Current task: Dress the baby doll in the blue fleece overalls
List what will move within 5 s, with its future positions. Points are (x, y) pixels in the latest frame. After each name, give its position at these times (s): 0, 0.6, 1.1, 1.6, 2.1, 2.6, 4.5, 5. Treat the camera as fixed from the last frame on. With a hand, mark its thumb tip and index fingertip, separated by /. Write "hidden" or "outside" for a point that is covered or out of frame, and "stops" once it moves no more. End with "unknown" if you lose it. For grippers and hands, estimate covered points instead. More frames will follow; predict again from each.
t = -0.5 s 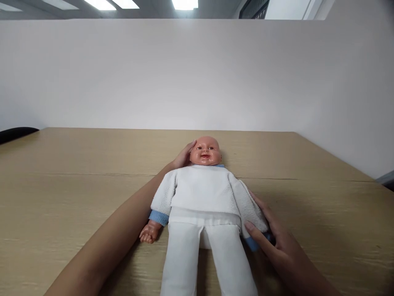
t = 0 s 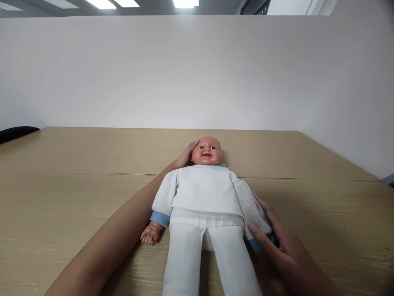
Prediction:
baby doll in white outfit: (206, 211) (207, 212) (207, 212) (206, 212) (205, 210) (204, 206) (207, 181) (207, 181)
left hand: (199, 140)/(213, 147) (201, 140)/(217, 151) (200, 140)/(215, 149) (200, 141)/(215, 149) (199, 140)/(215, 150) (193, 146)/(196, 148) unknown

